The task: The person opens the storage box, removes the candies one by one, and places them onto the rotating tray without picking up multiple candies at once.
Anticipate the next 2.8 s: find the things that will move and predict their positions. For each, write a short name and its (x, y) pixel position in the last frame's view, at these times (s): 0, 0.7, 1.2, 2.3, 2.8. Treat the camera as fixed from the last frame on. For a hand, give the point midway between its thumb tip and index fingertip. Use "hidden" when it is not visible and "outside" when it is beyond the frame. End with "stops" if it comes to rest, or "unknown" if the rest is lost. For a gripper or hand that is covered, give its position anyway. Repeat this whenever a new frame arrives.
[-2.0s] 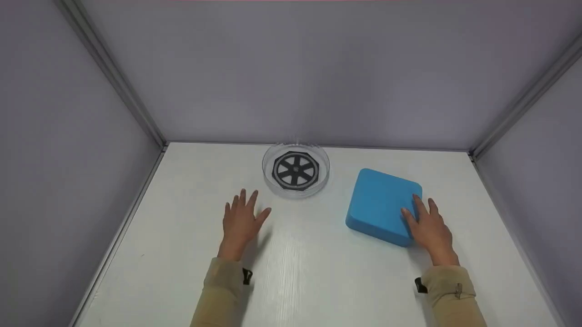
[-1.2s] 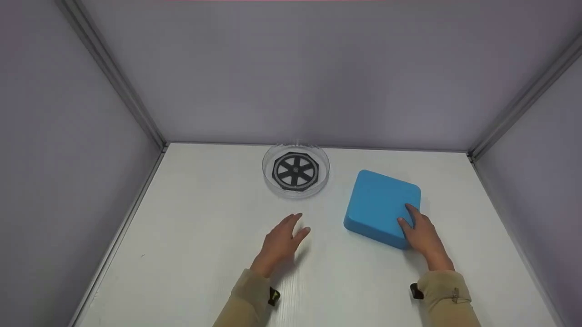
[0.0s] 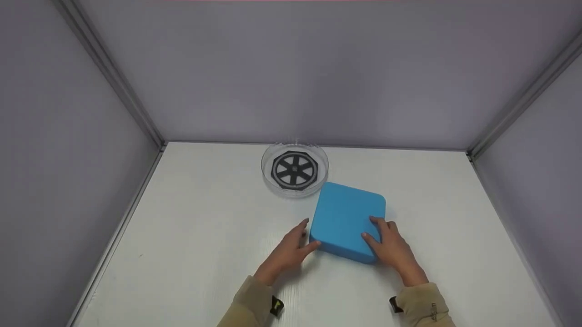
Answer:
blue square lid: (348, 217) (337, 223) (332, 230) stops
blue square storage box: (347, 224) (337, 230) (332, 236) stops
left hand: (312, 230) (309, 238) (304, 245) stops
right hand: (366, 226) (355, 228) (350, 234) (314, 205) (300, 198)

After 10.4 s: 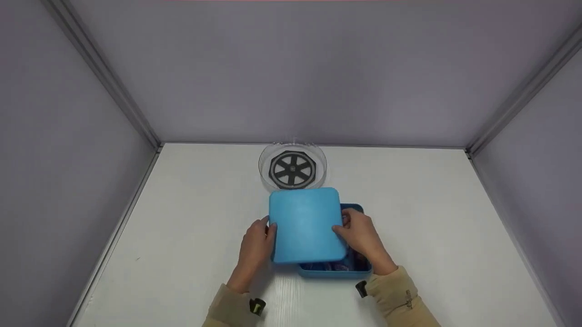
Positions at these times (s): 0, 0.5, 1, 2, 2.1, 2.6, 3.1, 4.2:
blue square lid: (307, 225) (268, 225) (248, 229) (242, 236) stops
left hand: (271, 222) (232, 220) (215, 225) (215, 234) (216, 234) (216, 230) (218, 228) (261, 222)
right hand: (336, 220) (297, 225) (277, 232) (260, 247) (261, 246) (258, 246) (259, 240) (349, 212)

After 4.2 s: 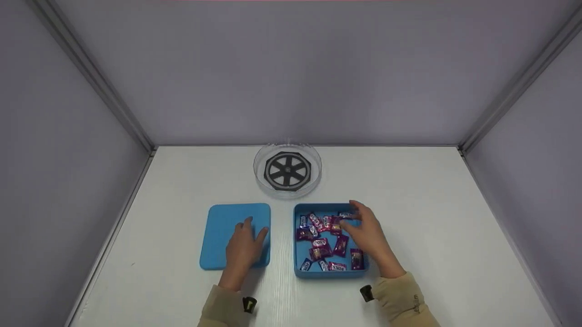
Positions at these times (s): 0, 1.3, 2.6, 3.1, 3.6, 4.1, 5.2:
blue square storage box: (330, 241) (325, 238) (313, 230) stops
purple and gold wrapped candy: (320, 253) (320, 253) (320, 253) (320, 253) (309, 236) (308, 233) (302, 221)
left hand: (257, 224) (288, 229) (294, 220) (306, 239) (306, 240) (304, 236) (307, 225)
right hand: (345, 212) (356, 225) (344, 217) stops

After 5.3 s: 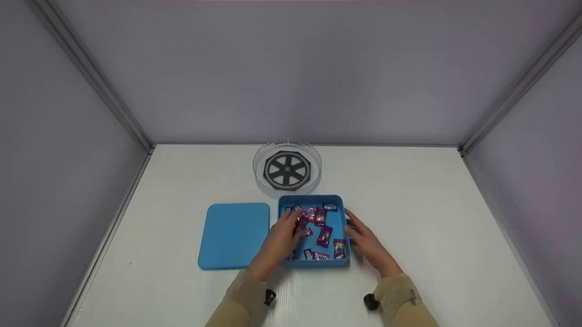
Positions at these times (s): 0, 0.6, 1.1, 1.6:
purple and gold wrapped candy: (301, 223) (277, 204) (269, 187) (269, 181)
left hand: (302, 220) (268, 195) (261, 179) (266, 181)

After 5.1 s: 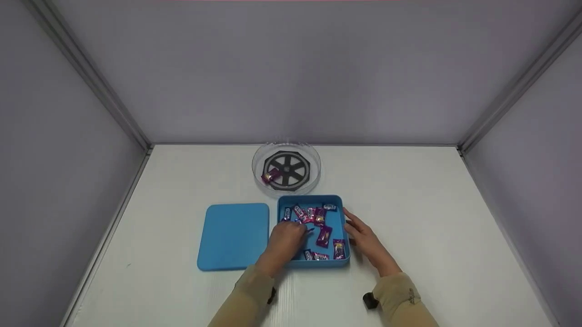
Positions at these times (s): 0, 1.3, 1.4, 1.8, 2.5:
small magenta candy with white label: (308, 232) (290, 218) (287, 214) (273, 201) (273, 188)
left hand: (305, 232) (288, 217) (283, 213) (270, 203) (269, 187)

